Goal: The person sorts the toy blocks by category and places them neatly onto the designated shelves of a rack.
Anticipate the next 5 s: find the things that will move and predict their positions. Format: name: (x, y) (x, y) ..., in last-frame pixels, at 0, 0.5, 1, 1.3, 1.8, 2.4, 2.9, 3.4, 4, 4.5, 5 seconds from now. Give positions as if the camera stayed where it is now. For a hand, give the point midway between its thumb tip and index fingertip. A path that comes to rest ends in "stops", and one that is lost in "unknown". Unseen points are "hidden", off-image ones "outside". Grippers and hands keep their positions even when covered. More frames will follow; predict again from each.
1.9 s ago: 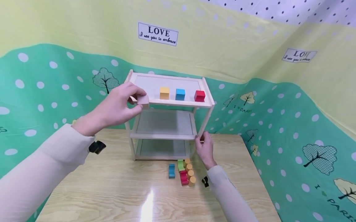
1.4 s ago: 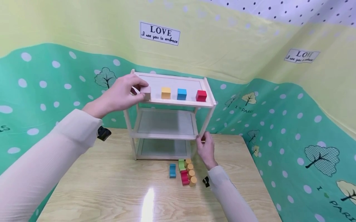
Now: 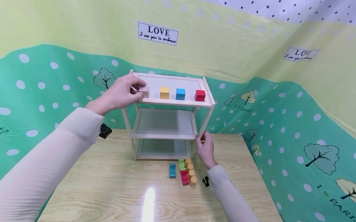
left hand: (140, 89) (136, 87) (133, 92) (132, 96) (138, 109) (146, 128) (154, 142) (159, 152) (160, 158) (161, 160) (161, 161)

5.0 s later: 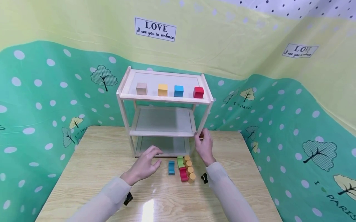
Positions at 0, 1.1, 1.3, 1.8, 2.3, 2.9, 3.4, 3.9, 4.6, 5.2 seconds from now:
left hand: (159, 159) (162, 163) (163, 163) (164, 165) (166, 166) (169, 165) stops

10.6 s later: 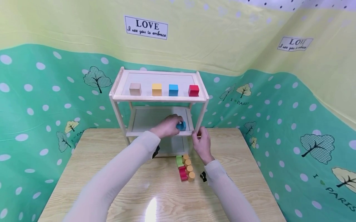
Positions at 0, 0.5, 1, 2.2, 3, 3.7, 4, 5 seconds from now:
left hand: (179, 127) (182, 127) (183, 127) (179, 126) (178, 127) (176, 132) (176, 137) (174, 160)

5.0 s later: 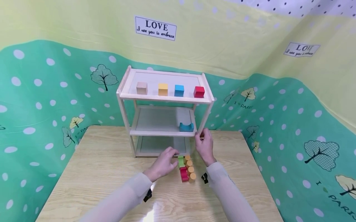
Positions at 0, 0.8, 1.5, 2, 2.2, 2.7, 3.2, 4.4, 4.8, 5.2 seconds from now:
left hand: (177, 160) (179, 175) (183, 181) (183, 182) (183, 182) (181, 182) (178, 182) (177, 179) (174, 180) (174, 178)

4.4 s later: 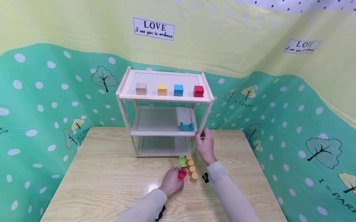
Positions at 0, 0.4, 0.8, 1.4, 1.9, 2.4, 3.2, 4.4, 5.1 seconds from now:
red arch block: (182, 175) (180, 175) (179, 174) (179, 175) (178, 175) (177, 174) (172, 164) (171, 140) (171, 130)
left hand: (178, 179) (175, 179) (176, 178) (174, 178) (174, 179) (173, 176) (169, 166) (169, 142) (169, 130)

